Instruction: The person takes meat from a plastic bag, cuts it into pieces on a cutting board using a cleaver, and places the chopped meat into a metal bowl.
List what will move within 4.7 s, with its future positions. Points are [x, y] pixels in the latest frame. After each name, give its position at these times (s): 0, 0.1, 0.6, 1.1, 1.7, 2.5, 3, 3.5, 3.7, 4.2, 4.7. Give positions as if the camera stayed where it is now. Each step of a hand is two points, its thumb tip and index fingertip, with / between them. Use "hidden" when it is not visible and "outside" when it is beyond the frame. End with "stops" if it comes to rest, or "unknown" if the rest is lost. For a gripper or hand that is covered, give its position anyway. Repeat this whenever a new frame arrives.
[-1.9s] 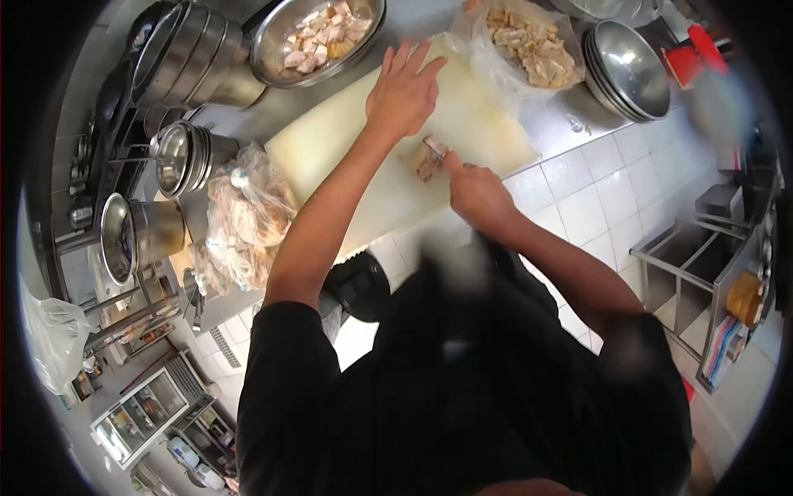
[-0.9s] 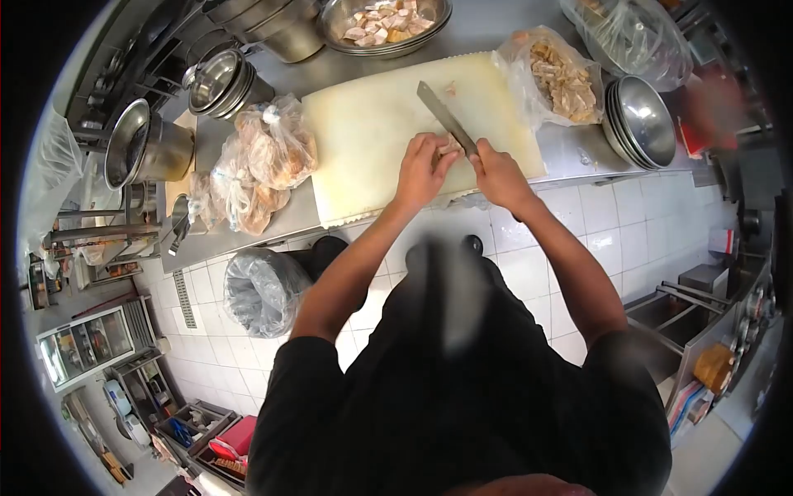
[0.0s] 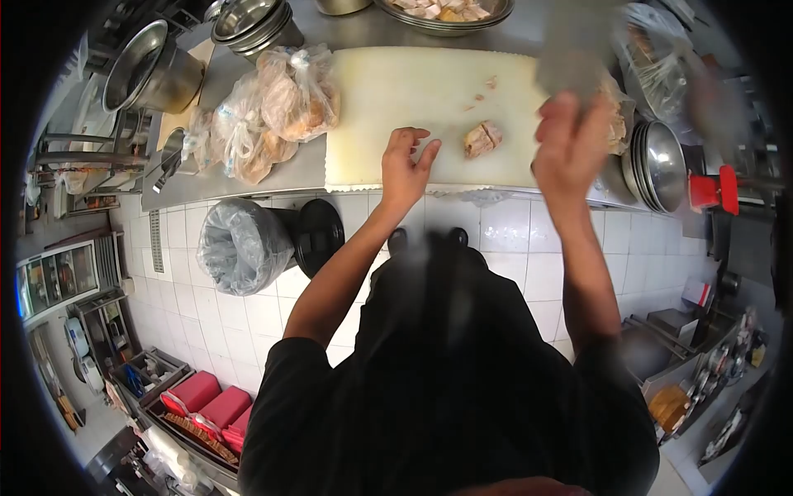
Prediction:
cleaver with red handle: [575, 50] [636, 69] [501, 121] [537, 63] [499, 129] [514, 92] [481, 99] [478, 111] [475, 108] [487, 108] [664, 84]
left hand: [437, 147]/[427, 137] [437, 151]/[427, 141] [478, 155]/[474, 135] [473, 154]/[471, 133] [472, 152]/[472, 132] [434, 147]/[432, 128] [409, 152]/[406, 142] [436, 180]/[432, 165] [474, 142]/[471, 121] [470, 146]/[466, 128] [427, 142]/[421, 122]
right hand: [563, 98]/[564, 90] [586, 97]/[583, 95] [514, 149]/[517, 146] [540, 112]/[546, 98] [517, 162]/[524, 156] [511, 158]/[526, 138] [496, 147]/[506, 141] [484, 163]/[496, 160] [487, 156]/[501, 158] [499, 155]/[508, 162] [556, 123]/[558, 125]

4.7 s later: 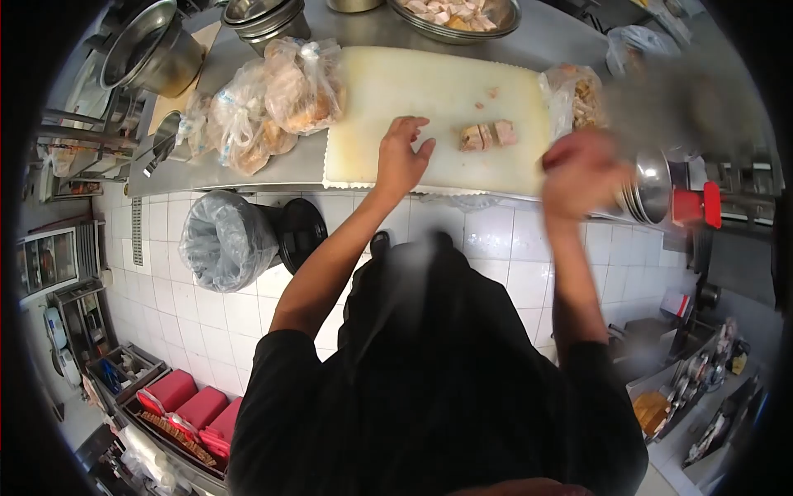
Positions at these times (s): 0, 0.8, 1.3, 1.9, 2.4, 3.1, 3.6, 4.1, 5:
cleaver with red handle: [663, 105] [505, 106] [471, 124] [531, 110] [548, 164] [666, 105] [517, 123] [513, 104] [526, 124]
pale pink meat chunk: [478, 136] [478, 136] [478, 136] [487, 135] [514, 131] [500, 135] [508, 133] [507, 135] [503, 129]
left hand: [429, 144]/[426, 124] [452, 149]/[451, 131] [436, 145]/[434, 125] [476, 154]/[474, 127] [504, 149]/[517, 122] [486, 155]/[480, 106] [504, 155]/[507, 124] [505, 149]/[503, 131] [493, 136]/[501, 131]
right hand: [563, 133]/[563, 136] [510, 154]/[516, 156] [474, 160]/[486, 161] [534, 158]/[534, 158] [546, 209]/[546, 207] [615, 135]/[662, 124] [522, 173]/[536, 135] [523, 144]/[530, 114] [526, 171]/[532, 163]

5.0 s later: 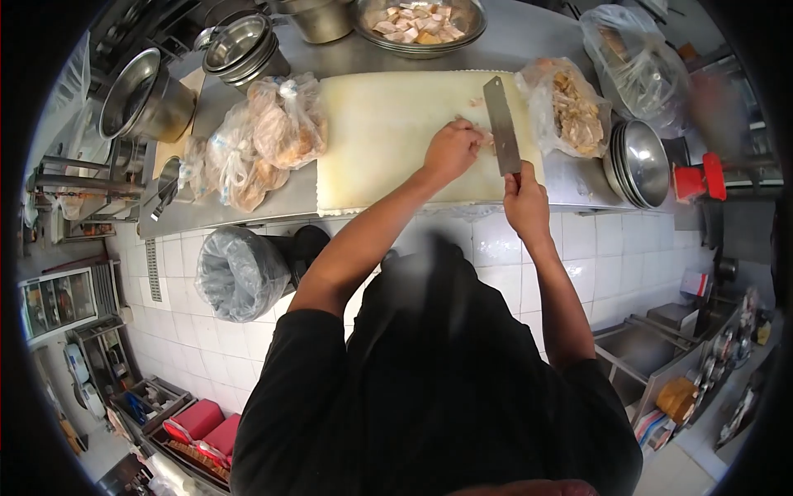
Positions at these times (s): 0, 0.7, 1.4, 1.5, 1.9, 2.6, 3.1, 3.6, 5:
cleaver with red handle: [503, 128] [558, 41] [494, 128] [520, 123] [618, 176] [616, 177] [588, 164] [577, 173] [492, 130]
pale pink meat chunk: [481, 138] [458, 147] [476, 140] [484, 136] [466, 146] [466, 146] [466, 146] [481, 124] [453, 141]
left hand: [475, 145]/[481, 139] [461, 159]/[460, 147] [476, 151]/[476, 139] [477, 152]/[477, 142] [546, 154]/[546, 143] [540, 134]/[540, 123] [490, 114]/[486, 78] [466, 136]/[475, 119] [455, 156]/[445, 135]
right hand: [510, 176]/[515, 167] [525, 111]/[538, 98] [512, 162]/[515, 168] [532, 165]/[533, 171] [606, 215]/[603, 218] [603, 219]/[604, 217] [585, 213]/[585, 209] [575, 223]/[576, 217] [510, 187]/[515, 192]

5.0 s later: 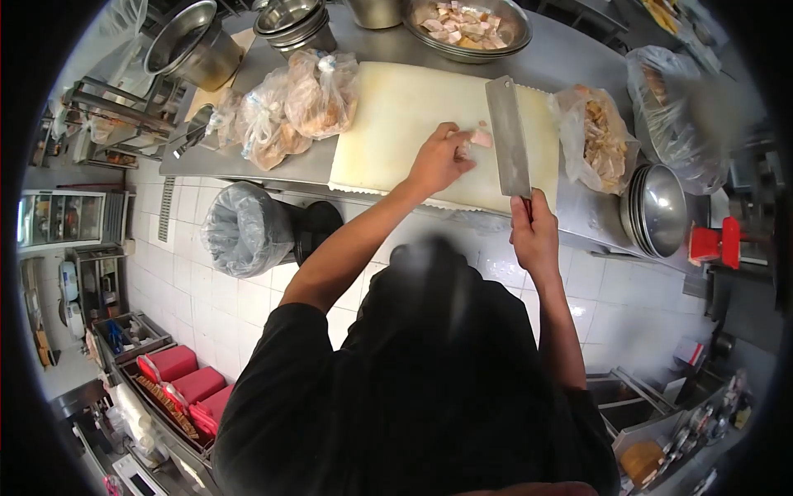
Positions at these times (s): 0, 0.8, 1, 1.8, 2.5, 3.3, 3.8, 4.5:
cleaver with red handle: [509, 139] [451, 118] [475, 64] [468, 132] [496, 165] [540, 119] [536, 150] [537, 150]
pale pink meat chunk: [471, 143] [434, 149] [434, 149] [437, 154] [479, 135] [577, 61] hidden hidden
left hand: [472, 159]/[466, 137] [403, 171]/[406, 153] [382, 168]/[386, 153] [448, 169]/[447, 145] [483, 142]/[474, 127] [575, 63]/[578, 52] [566, 123]/[566, 116] [592, 118]/[586, 106]
right hand: [516, 198]/[520, 205] [446, 178]/[457, 170] [447, 144]/[467, 131] [478, 171]/[483, 186] [496, 204]/[496, 211] [533, 158]/[533, 162] [533, 179]/[531, 180] [533, 178]/[533, 179]

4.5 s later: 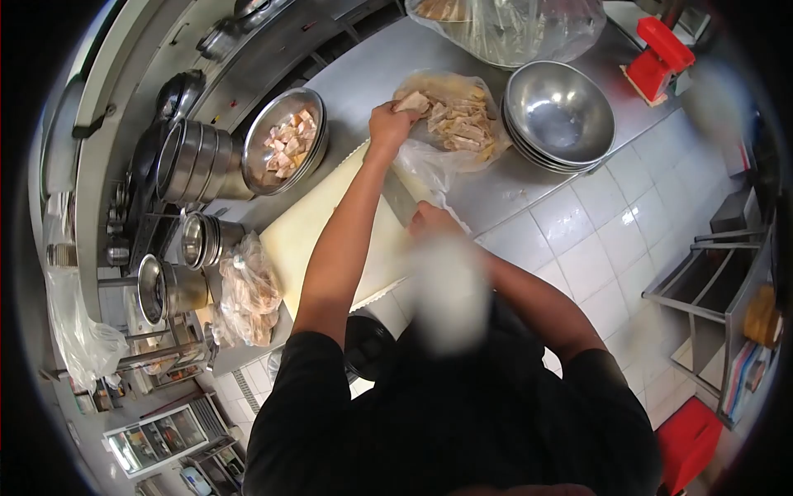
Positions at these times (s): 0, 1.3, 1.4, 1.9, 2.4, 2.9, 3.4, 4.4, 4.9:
cleaver with red handle: [398, 196] [264, 236] [185, 293] [333, 254] [348, 255] [345, 262] [340, 261] [361, 203] [334, 217]
brown-skinned meat chunk: [413, 104] [332, 269] [332, 269] [343, 259] [352, 253] [352, 253] [352, 253] [367, 231] [349, 257]
left hand: [415, 117]/[407, 107] [313, 286]/[304, 278] [305, 290]/[297, 282] [351, 270]/[344, 261] [348, 199]/[350, 188] [339, 199]/[340, 181] [334, 199]/[337, 180] [378, 241]/[371, 221] [332, 276]/[319, 262]
right hand: [413, 222]/[418, 220] [308, 296]/[316, 277] [249, 335]/[259, 323] [361, 288]/[374, 282] [369, 285]/[380, 277] [370, 290]/[382, 286] [363, 288]/[373, 284] [399, 281]/[403, 261] [374, 268]/[381, 258]

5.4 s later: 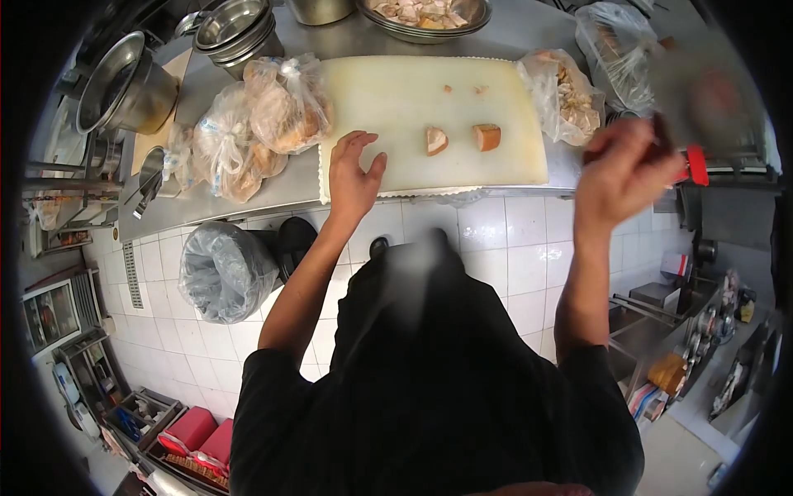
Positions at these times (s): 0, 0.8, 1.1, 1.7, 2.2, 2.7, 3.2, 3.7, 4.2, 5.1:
cleaver with red handle: [700, 93] [495, 119] [498, 113] [493, 123] [549, 109] [540, 148] [537, 93] [493, 119] [528, 108] [491, 86]
brown-skinned meat chunk: [486, 136] [484, 137] [488, 133] [508, 132] [508, 132] [515, 134] [499, 141] [497, 142] [512, 136] [512, 136]
small pale meat slice: hidden hidden hidden [480, 176] [482, 188] [472, 130] stops
left hand: [383, 158]/[374, 138] [484, 139]/[483, 133] [481, 139]/[481, 130] [474, 158]/[476, 137] [476, 199]/[479, 189] [510, 138]/[519, 131] [476, 151]/[480, 144] [493, 161]/[492, 147] [460, 148]/[460, 124] [430, 141]/[427, 117]
right hand: [633, 121]/[632, 118] [510, 165]/[511, 173] [514, 166]/[520, 163] [503, 171]/[512, 169] [548, 162]/[548, 168] [544, 197]/[548, 197] [543, 161]/[549, 158] [505, 167]/[515, 168] [536, 161]/[535, 169] [501, 150]/[511, 138]

